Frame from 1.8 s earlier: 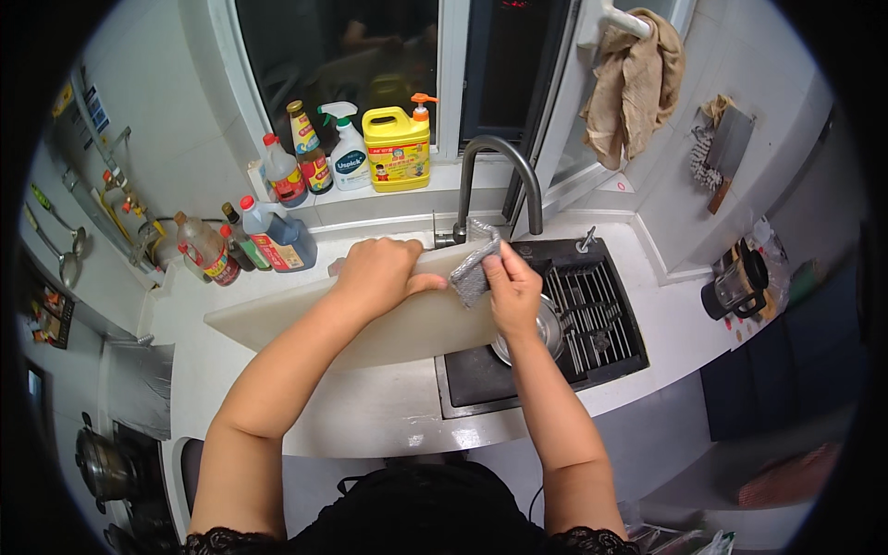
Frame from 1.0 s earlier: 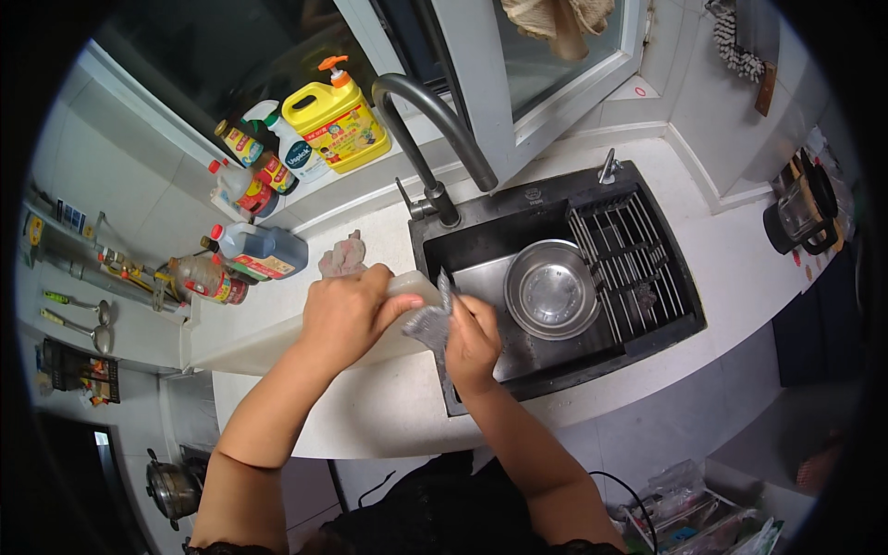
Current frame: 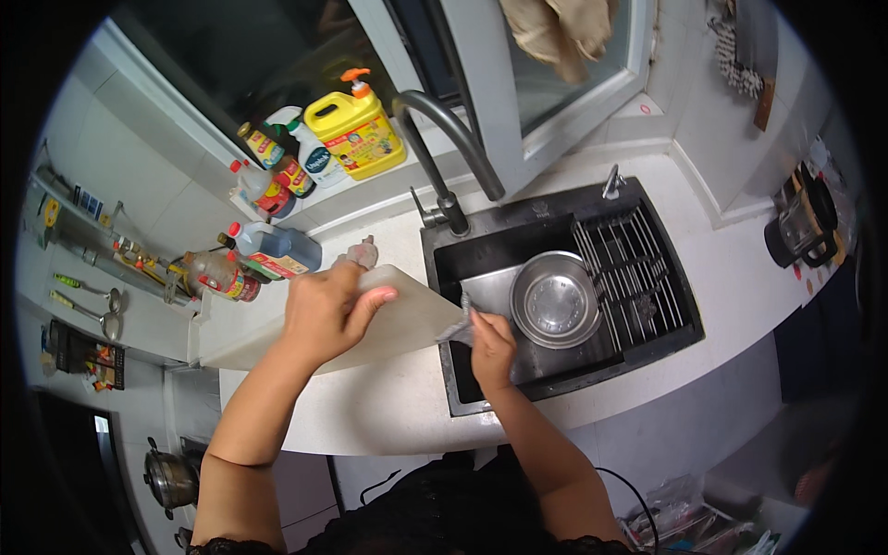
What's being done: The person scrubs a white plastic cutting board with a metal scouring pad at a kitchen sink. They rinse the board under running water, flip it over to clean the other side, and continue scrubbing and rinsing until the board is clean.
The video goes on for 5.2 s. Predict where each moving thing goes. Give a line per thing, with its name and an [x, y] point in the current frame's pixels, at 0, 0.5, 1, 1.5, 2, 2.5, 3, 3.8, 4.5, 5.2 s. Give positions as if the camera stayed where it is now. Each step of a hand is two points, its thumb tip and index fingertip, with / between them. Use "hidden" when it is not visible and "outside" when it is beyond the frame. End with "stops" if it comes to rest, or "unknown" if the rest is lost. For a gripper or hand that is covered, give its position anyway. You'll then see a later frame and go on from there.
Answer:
white plastic cutting board: [354, 326] [275, 292] [261, 310] [248, 333] [294, 323] [303, 323] [302, 334] [325, 341] [321, 303] [373, 336]
silver-gray scouring pad: [459, 325] [343, 236] [178, 275] [168, 293] [422, 214] [403, 223] [293, 263] [445, 266] [296, 218] [248, 349]
left hand: [393, 295]/[352, 292] [173, 267]/[183, 261] [179, 269]/[193, 256] [178, 279]/[214, 279] [196, 300]/[226, 289] [285, 251]/[257, 251] [287, 264]/[257, 262] [308, 271]/[265, 261] [288, 265]/[270, 268] [293, 336]/[291, 323]
right hand: [474, 322]/[470, 305] [388, 230]/[343, 204] [218, 264]/[173, 248] [190, 284]/[156, 272] [436, 187]/[427, 157] [422, 193]/[425, 168] [308, 234]/[298, 231] [474, 233]/[479, 217] [299, 190]/[286, 135] [263, 339]/[238, 328]

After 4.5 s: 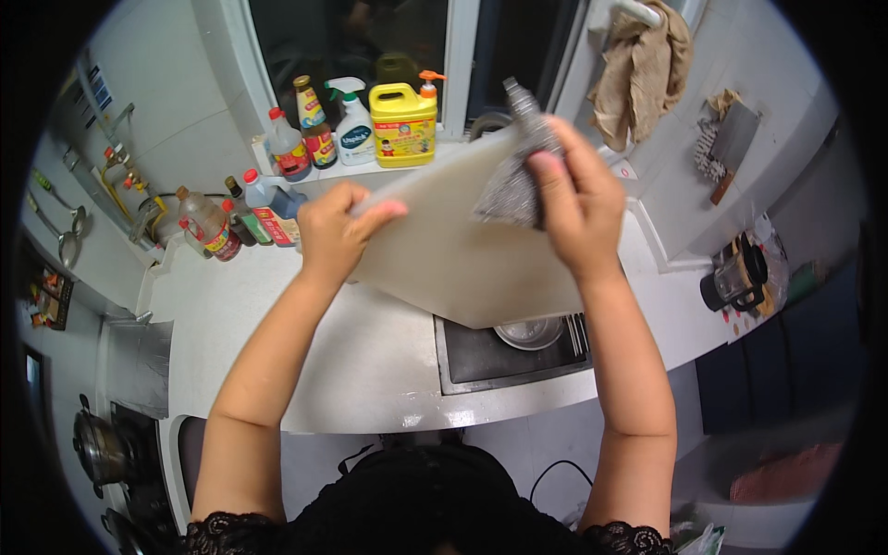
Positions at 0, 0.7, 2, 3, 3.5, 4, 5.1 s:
white plastic cutting board: [465, 243] [425, 298] [412, 300] [423, 303] [422, 309] [423, 314] [428, 315]
silver-gray scouring pad: [516, 173] [292, 290] [384, 268] [361, 277] [367, 280] [487, 279] [461, 273]
left hand: [403, 211]/[364, 210] [328, 290]/[326, 277] [348, 299]/[354, 279] [375, 293]/[383, 272] [377, 289]/[385, 275] [352, 309]/[359, 290] [362, 305]/[369, 284]
right hand: [533, 158]/[541, 125] [311, 284]/[291, 264] [403, 258]/[380, 243] [385, 263]/[358, 245] [386, 260]/[366, 244] [506, 271]/[489, 254] [470, 263]/[458, 245]

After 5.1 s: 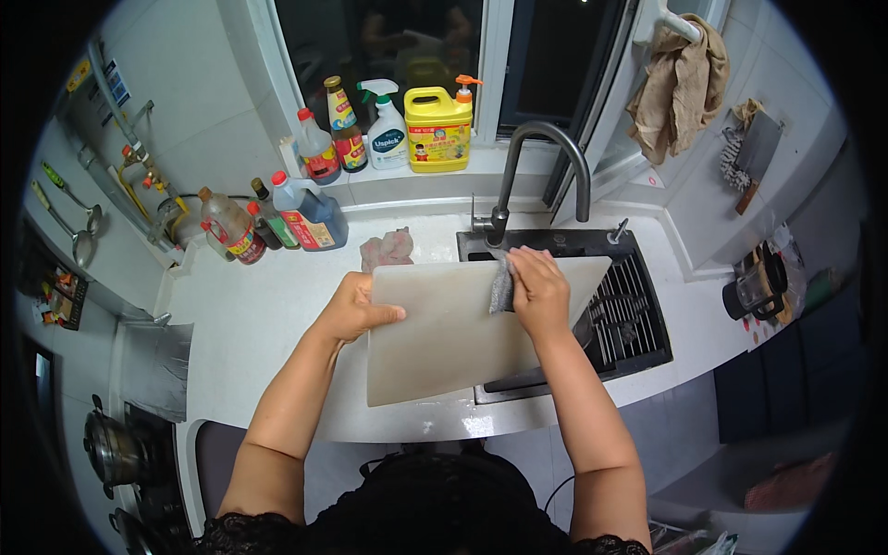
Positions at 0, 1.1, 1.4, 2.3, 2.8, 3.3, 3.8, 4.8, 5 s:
white plastic cutting board: [469, 326] [469, 332] [459, 330] [433, 320] [433, 320] [436, 318] [437, 315] [437, 296] [438, 295]
silver-gray scouring pad: [502, 283] [581, 287] [583, 277] [463, 275] [482, 281] [505, 264] [511, 258] [492, 272] [522, 272]
left hand: [401, 316]/[408, 294] [340, 337]/[342, 317] [323, 328]/[320, 313] [397, 312]/[373, 297] [401, 315]/[373, 296] [402, 317]/[375, 295] [405, 313]/[378, 295] [392, 300]/[372, 280] [393, 299]/[372, 278]
right hand: [511, 273]/[500, 255] [596, 281]/[591, 268] [597, 265]/[591, 256] [482, 269]/[493, 257] [505, 263]/[509, 254] [517, 253]/[521, 246] [514, 252]/[517, 243] [512, 265]/[516, 257] [532, 264]/[535, 259]

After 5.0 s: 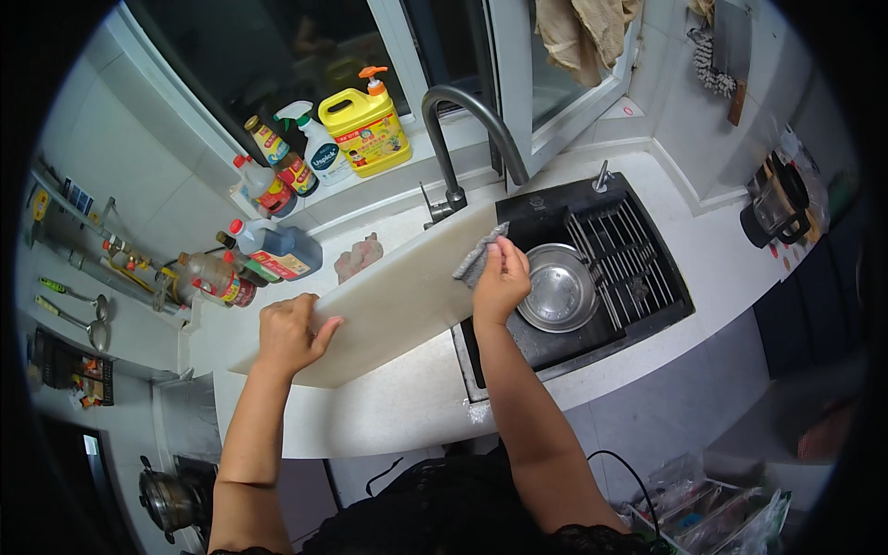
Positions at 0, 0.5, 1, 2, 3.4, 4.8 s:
white plastic cutting board: [386, 305] [384, 306] [376, 307] [370, 313] stops
silver-gray scouring pad: [479, 257] [455, 281] [389, 283] [352, 299] [370, 320] [360, 314]
left hand: [339, 320]/[314, 305] [338, 316]/[313, 303] [342, 312]/[319, 298] [346, 310]/[322, 296] [348, 299]/[324, 304] [334, 299]/[327, 297]
right hand: [488, 245]/[492, 238] [462, 270]/[465, 263] [386, 285]/[380, 275] [354, 295]/[358, 297] [374, 305]/[380, 304] [365, 295]/[368, 292]

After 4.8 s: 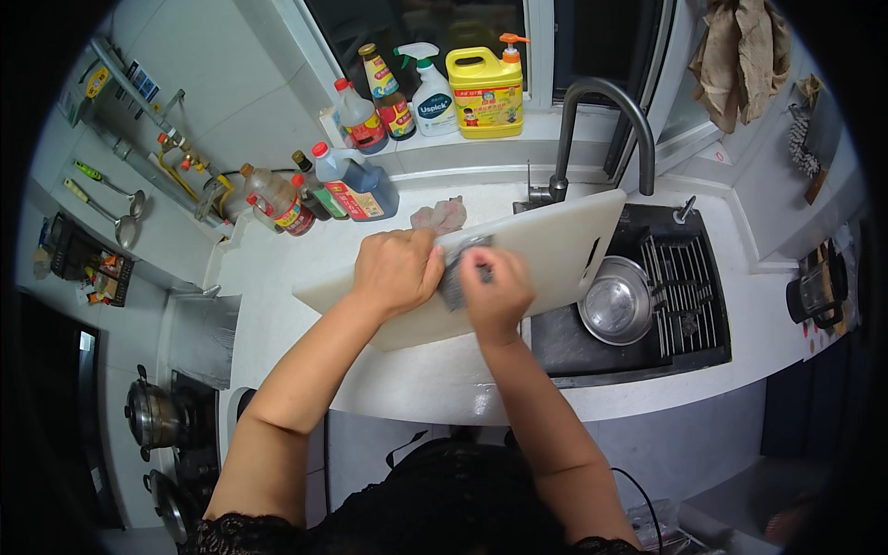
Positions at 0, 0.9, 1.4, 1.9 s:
white plastic cutting board: [472, 275] [494, 276] [523, 287] [519, 293]
silver-gray scouring pad: [461, 272] [507, 260] [633, 243] [612, 236]
left hand: [438, 250]/[427, 245] [444, 267]/[428, 258] [452, 286]/[431, 272] [528, 292]/[487, 282]
right hand: [471, 255]/[478, 252] [486, 258]/[514, 248] [642, 245]/[641, 228] [608, 267]/[607, 244]

